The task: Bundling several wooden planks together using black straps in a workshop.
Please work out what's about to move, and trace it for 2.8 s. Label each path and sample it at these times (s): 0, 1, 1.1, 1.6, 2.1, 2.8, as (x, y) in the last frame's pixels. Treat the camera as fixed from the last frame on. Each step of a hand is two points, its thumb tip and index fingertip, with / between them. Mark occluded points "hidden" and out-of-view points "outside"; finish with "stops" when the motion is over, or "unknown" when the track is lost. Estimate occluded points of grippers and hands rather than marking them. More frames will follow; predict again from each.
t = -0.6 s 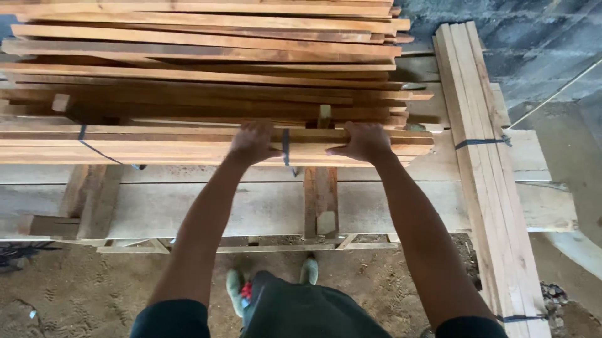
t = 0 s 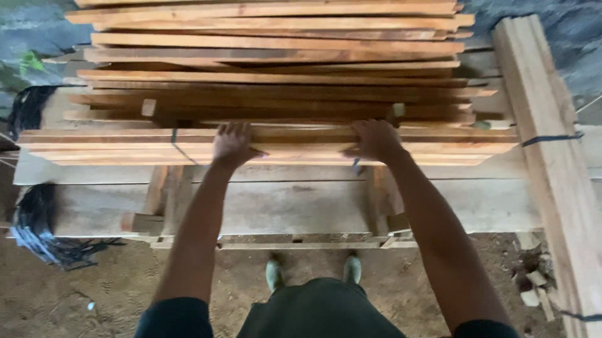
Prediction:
strapped bundle of orange wooden planks: (270, 147) (267, 147) (265, 147) (258, 147) (267, 147) (233, 158)
left hand: (259, 159)/(249, 127) (217, 158)/(209, 130) (216, 158)/(208, 131) (214, 158)/(206, 132) (225, 158)/(220, 128) (96, 167)/(78, 141)
right hand: (344, 158)/(354, 131) (303, 159)/(316, 136) (303, 159)/(316, 136) (302, 161)/(315, 137) (275, 159)/(292, 139) (162, 166)/(178, 146)

